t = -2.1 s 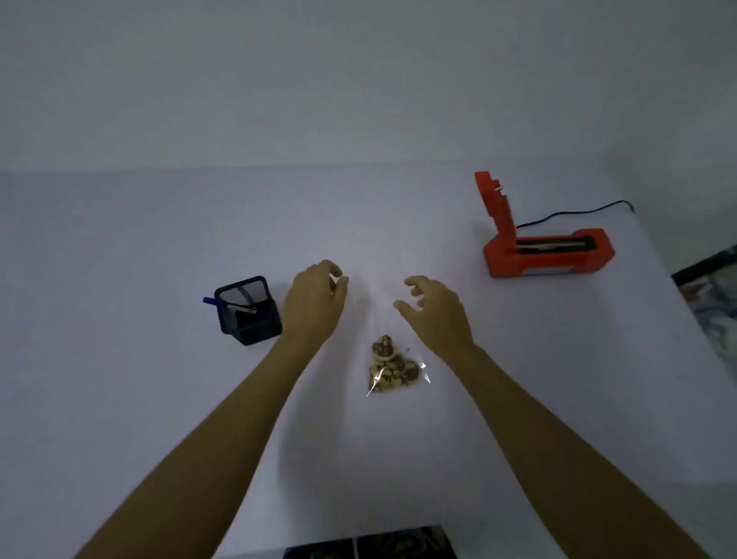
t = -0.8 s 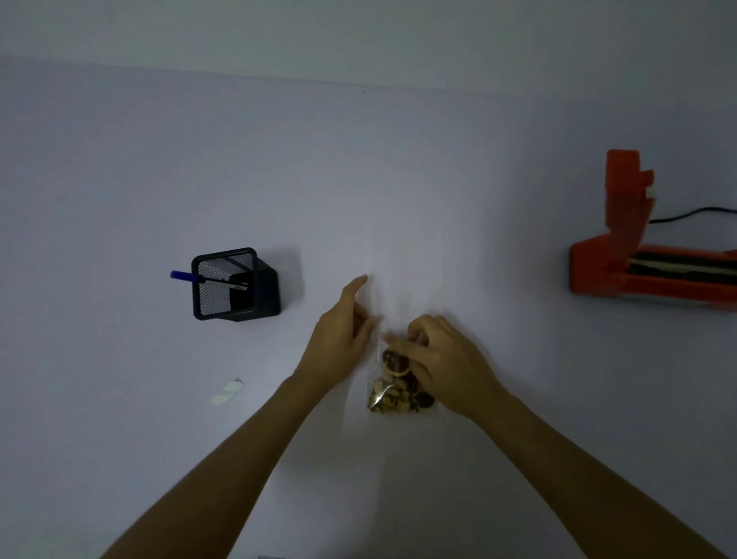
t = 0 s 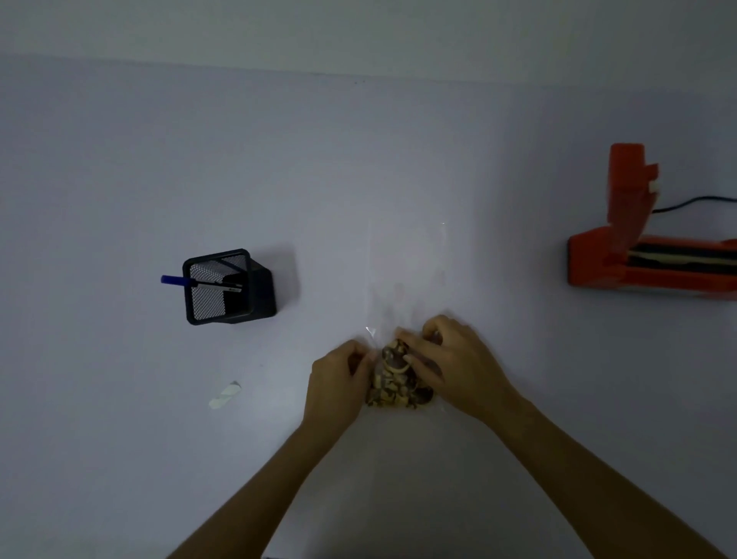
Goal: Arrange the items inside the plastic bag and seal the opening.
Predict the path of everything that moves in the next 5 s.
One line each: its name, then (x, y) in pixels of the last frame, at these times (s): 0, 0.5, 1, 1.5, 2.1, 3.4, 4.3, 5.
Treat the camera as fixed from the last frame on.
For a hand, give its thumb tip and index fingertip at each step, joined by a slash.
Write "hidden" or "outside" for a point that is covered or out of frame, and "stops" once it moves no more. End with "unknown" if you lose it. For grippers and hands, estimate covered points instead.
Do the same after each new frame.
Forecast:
left hand: (371, 351)/(374, 365) (386, 359)/(389, 334) (385, 366)/(390, 337) stops
right hand: (409, 354)/(402, 332) (411, 348)/(399, 327) (393, 330)/(383, 300) (410, 278)/(400, 246) (384, 325)/(357, 287) (402, 264)/(390, 228) (424, 277)/(414, 241) (438, 345)/(419, 304)

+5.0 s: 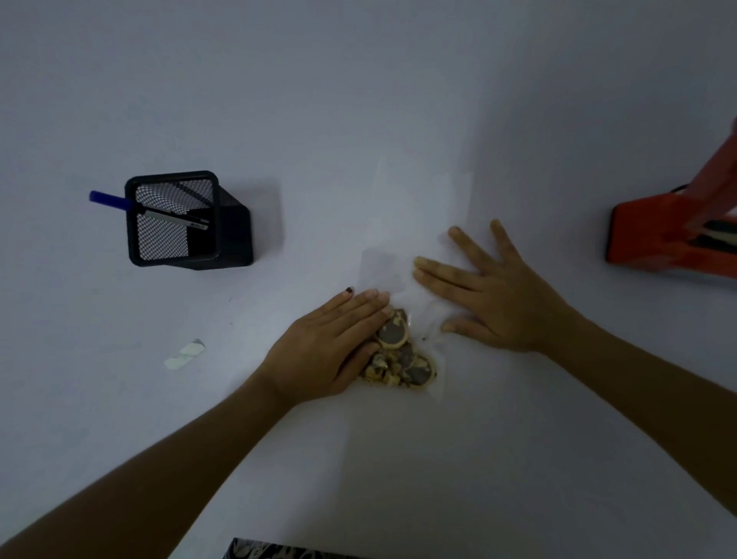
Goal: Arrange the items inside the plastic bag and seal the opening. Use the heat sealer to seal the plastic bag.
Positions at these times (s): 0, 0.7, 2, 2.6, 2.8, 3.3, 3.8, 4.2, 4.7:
clear plastic bag of dried brown slices: (409, 294) (413, 291) (421, 290) (422, 296) (419, 302) (421, 300) (431, 292) (447, 285) (514, 367)
left hand: (375, 338)/(384, 304) (380, 339)/(407, 313) (391, 349)/(413, 323) (392, 356)/(414, 331) (394, 357)/(414, 332) (390, 357)/(415, 327) (402, 349)/(412, 311) (411, 291)/(411, 288) (468, 392)/(473, 396)
right hand: (442, 317)/(423, 267) (428, 355)/(413, 291) (421, 251)/(406, 197) (426, 172)/(425, 124) (413, 297)/(397, 245) (460, 249)/(490, 217) (442, 317)/(443, 315) (463, 323)/(468, 322) (527, 381)/(511, 365)

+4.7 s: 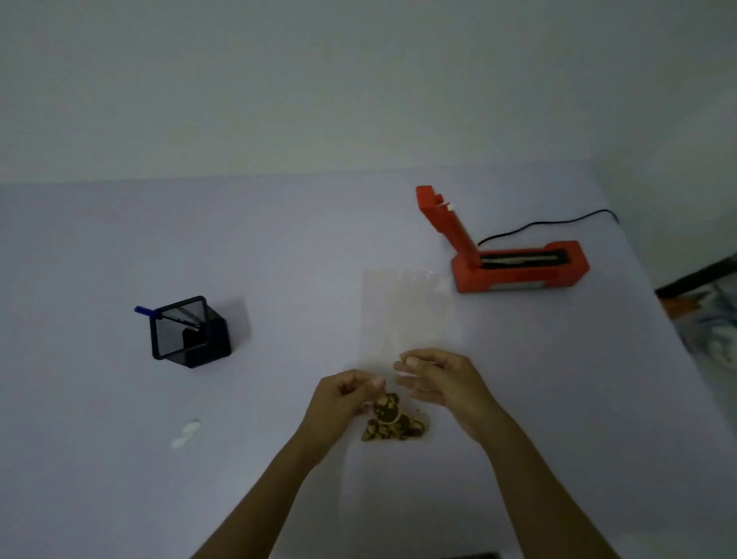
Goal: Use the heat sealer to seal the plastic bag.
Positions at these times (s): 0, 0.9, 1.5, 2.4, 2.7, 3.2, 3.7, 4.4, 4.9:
clear plastic bag of dried brown slices: (401, 357) (548, 335) (538, 324) (535, 328) stops
left hand: (380, 382)/(385, 386) (510, 299)/(522, 311) (498, 283)/(506, 292) (492, 277)/(496, 287) (491, 278)/(497, 292) (491, 278)/(496, 288) stops
right hand: (408, 362)/(400, 358) (572, 305)/(558, 310) (557, 282)/(546, 288) (550, 279)/(542, 285) (551, 276)/(543, 284) (551, 273)/(544, 283) (587, 237)/(587, 251) (554, 271)/(556, 273) (574, 135)/(568, 138)

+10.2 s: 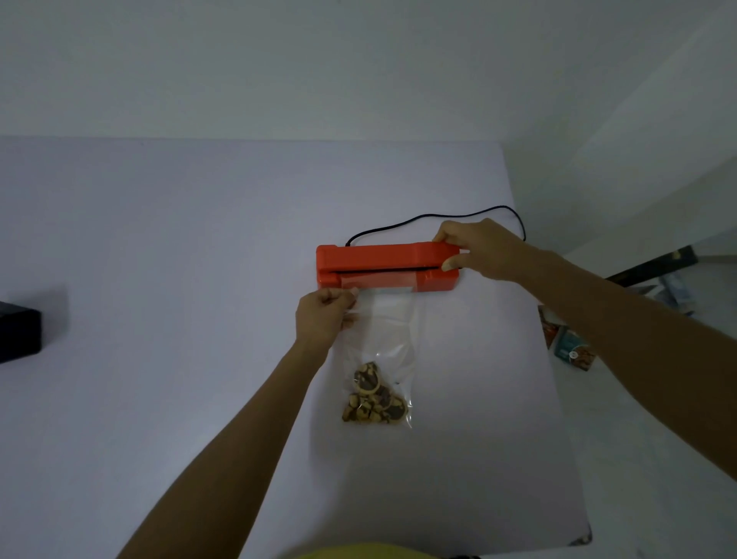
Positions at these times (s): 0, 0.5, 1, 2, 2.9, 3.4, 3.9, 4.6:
clear plastic bag of dried brown slices: (378, 348) (379, 349) (380, 352) (375, 348) (374, 348) (377, 337) (379, 321) (381, 313)
orange heat sealer: (388, 265) (388, 266) (390, 265) (355, 275) (376, 268) stops
left hand: (353, 289)/(354, 295) (353, 289)/(354, 294) (351, 291)/(353, 295) (345, 300)/(347, 304) (351, 290)/(340, 255) stops
right hand: (443, 270)/(439, 248) (443, 271)/(441, 250) (444, 270)/(439, 248) (176, 222)/(182, 169) (390, 296)/(386, 298) (379, 306)/(372, 299) (384, 296)/(376, 291) (384, 293)/(375, 294)

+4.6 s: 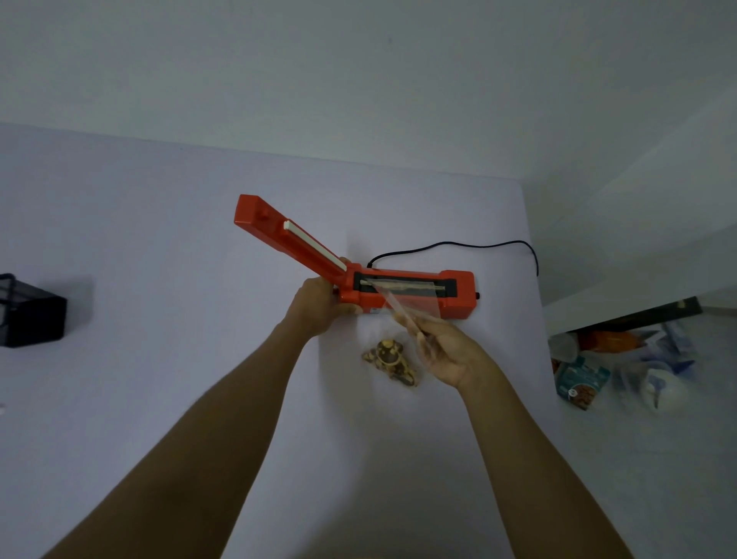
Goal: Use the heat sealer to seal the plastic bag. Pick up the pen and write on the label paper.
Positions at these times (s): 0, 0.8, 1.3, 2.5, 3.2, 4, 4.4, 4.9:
clear plastic bag of dried brown slices: (401, 334) (411, 326) (435, 327) (325, 365) (210, 376) (207, 376) (208, 379) (182, 404)
orange heat sealer: (402, 289) (400, 290) (402, 288) (384, 291) stops
left hand: (370, 305)/(363, 276) (365, 305)/(354, 275) (364, 302)/(354, 272) (302, 402)/(300, 400) (197, 411)/(189, 413) (175, 393)/(165, 400) (174, 396)/(165, 404) (124, 380)/(118, 393)
right hand: (406, 315)/(397, 315) (410, 319)/(398, 318) (441, 321)/(427, 317) (321, 332)/(321, 319) (202, 337)/(215, 329) (240, 346)/(246, 335) (248, 349)/(252, 338) (221, 350)/(231, 357)

